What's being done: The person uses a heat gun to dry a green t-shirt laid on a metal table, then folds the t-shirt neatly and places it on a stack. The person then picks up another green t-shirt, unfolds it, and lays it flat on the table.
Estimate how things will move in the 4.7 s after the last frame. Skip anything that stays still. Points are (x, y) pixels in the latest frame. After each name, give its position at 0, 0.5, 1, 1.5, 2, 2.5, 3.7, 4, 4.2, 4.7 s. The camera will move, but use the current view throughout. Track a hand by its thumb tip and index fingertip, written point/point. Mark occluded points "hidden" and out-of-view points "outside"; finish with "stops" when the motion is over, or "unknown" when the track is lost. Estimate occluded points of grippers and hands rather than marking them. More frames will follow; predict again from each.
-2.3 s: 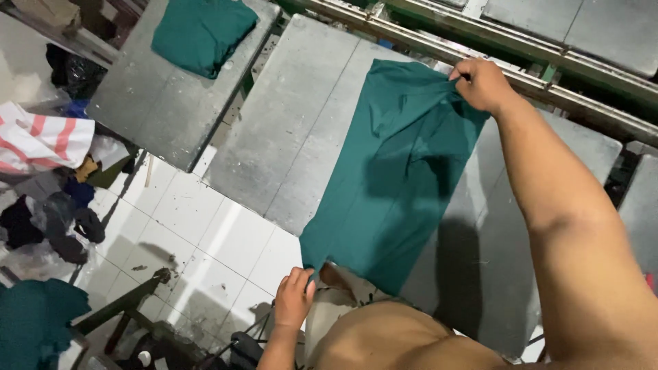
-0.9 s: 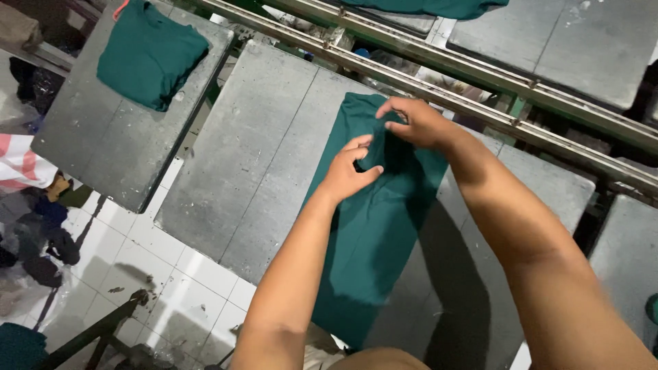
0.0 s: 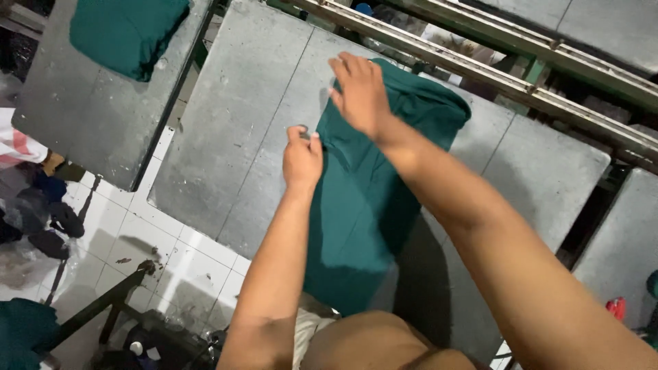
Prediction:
green t-shirt: (370, 185) (358, 201) (350, 201) (344, 208) (341, 209) (329, 245) (348, 198) stops
left hand: (314, 139)/(307, 137) (296, 284)/(289, 273) (300, 282)/(293, 280) (267, 289)/(266, 280) (272, 271)/(272, 261) (259, 297)/(259, 299) (297, 210)/(302, 202) (291, 209)/(294, 202) (291, 231)/(297, 219) (292, 245)/(306, 224)
right hand: (331, 98)/(332, 71) (320, 200)/(329, 164) (304, 243)/(313, 213) (294, 316)/(301, 298) (330, 311)/(345, 301) (323, 342)/(323, 337) (374, 260)/(379, 245) stops

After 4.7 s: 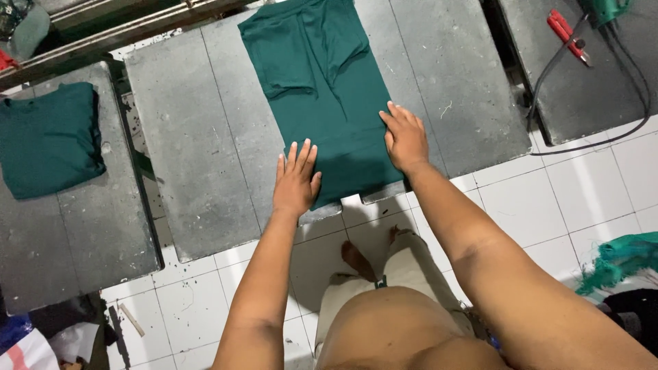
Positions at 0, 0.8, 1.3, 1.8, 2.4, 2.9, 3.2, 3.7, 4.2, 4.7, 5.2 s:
green t-shirt: (324, 103) (332, 98) (332, 94) (329, 98) (319, 97) (312, 62) (310, 52) (309, 58) (299, 20) (328, 101) (299, 113)
left hand: (319, 174)/(315, 148) (321, 171)/(318, 145) (328, 205)/(326, 188) (316, 206)/(317, 191) (309, 197)/(310, 187) (268, 85)/(265, 86) (245, 26)/(244, 30) (250, 34)/(242, 28) (228, 3)/outside (282, 155)/(288, 146) (224, 140)/(221, 125)
right hand: (388, 131)/(380, 115) (388, 133)/(385, 100) (412, 173)/(398, 159) (406, 178)/(392, 156) (406, 169)/(405, 165) (373, 41)/(372, 40) outside (330, 4)/outside outside (387, 141)/(379, 121) (363, 104)/(356, 86)

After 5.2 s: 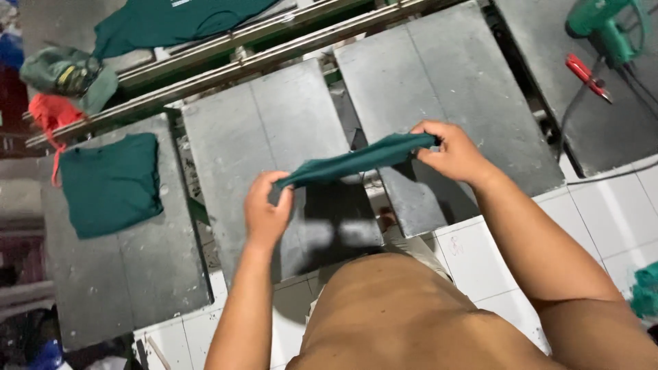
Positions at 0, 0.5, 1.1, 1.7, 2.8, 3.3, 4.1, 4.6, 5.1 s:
green t-shirt: (355, 162) (238, 173) (282, 184) (291, 186) (287, 185) (292, 189) stops
left hand: (289, 189)/(288, 177) (236, 246)/(229, 229) (254, 220)/(249, 212) (285, 144)/(275, 133) (242, 199)/(221, 194) (285, 194)/(265, 175) (287, 194)/(265, 169) stops
right hand: (413, 152)/(406, 137) (287, 117)/(276, 111) (352, 178)/(354, 179) (329, 205)/(338, 194) (317, 174)/(317, 148) (295, 187)/(291, 161) (292, 184)/(288, 156) (294, 195)/(282, 169) (307, 205)/(289, 185)

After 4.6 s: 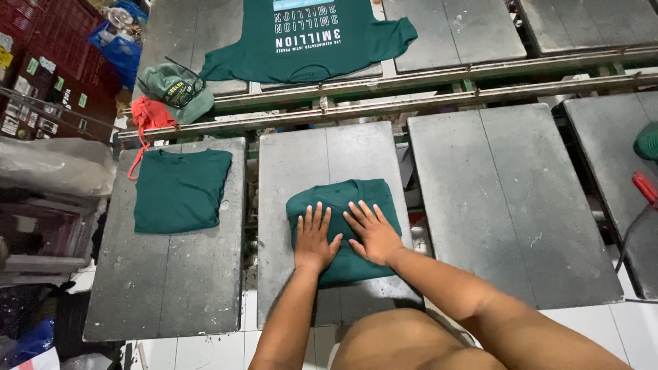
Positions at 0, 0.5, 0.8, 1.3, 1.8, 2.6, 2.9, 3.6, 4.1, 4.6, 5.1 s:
green t-shirt: (342, 231) (342, 231) (342, 231) (342, 231) (342, 231) (344, 229) (345, 230) (332, 220) (195, 167) (179, 192) (168, 197)
left hand: (342, 236)/(329, 210) (343, 233)/(332, 206) (347, 232)/(334, 207) (348, 233)/(326, 216) (346, 231)/(324, 214) (315, 236)/(287, 240) (313, 237)/(299, 240) (298, 219)/(298, 211) (177, 166)/(178, 160) (137, 202)/(126, 201) (215, 186)/(197, 168)
right hand: (350, 240)/(344, 212) (361, 253)/(348, 229) (363, 240)/(349, 218) (365, 236)/(351, 211) (367, 233)/(350, 209) (368, 255)/(352, 231) (366, 242)/(356, 213) (376, 232)/(388, 212) (358, 240)/(375, 224) stops

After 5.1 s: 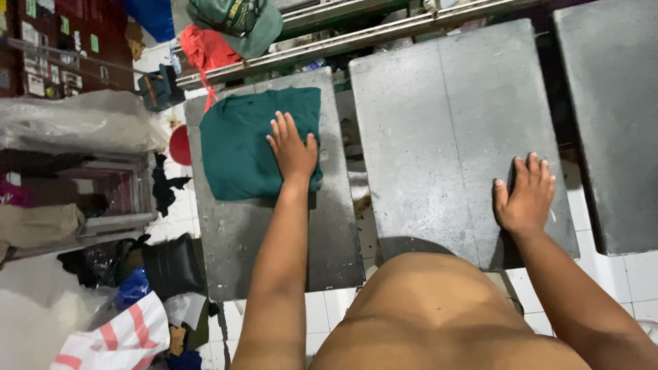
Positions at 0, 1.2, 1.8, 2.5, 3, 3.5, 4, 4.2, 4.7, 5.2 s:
left hand: (311, 135)/(287, 115) (273, 137)/(247, 123) (465, 214)/(458, 181) outside outside outside outside outside outside outside
right hand: (499, 181)/(518, 160) (492, 183)/(516, 159) (500, 208)/(511, 177) (515, 230)/(509, 197) (446, 299)/(426, 275) (417, 302)/(409, 284) outside outside outside outside

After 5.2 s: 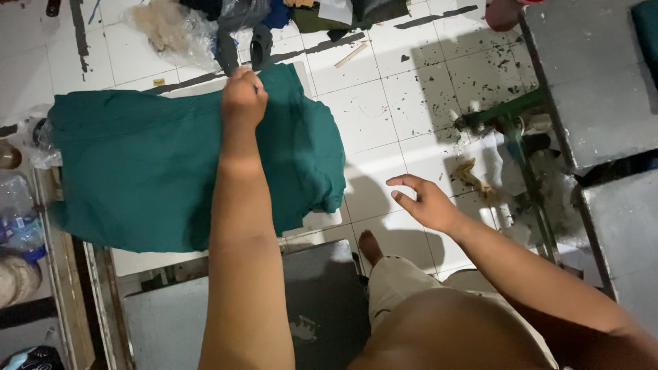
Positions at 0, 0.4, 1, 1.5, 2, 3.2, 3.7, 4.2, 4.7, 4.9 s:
green t-shirt: (190, 164) (193, 167) (214, 193) (517, 255) outside outside outside outside outside outside
left hand: (256, 88)/(258, 87) (256, 86)/(256, 87) (403, 211)/(402, 209) (487, 271)/(492, 260) outside outside outside outside outside outside
right hand: (394, 192)/(387, 184) (401, 185)/(392, 175) (387, 224)/(379, 194) (636, 265)/(635, 272) outside outside outside outside outside outside

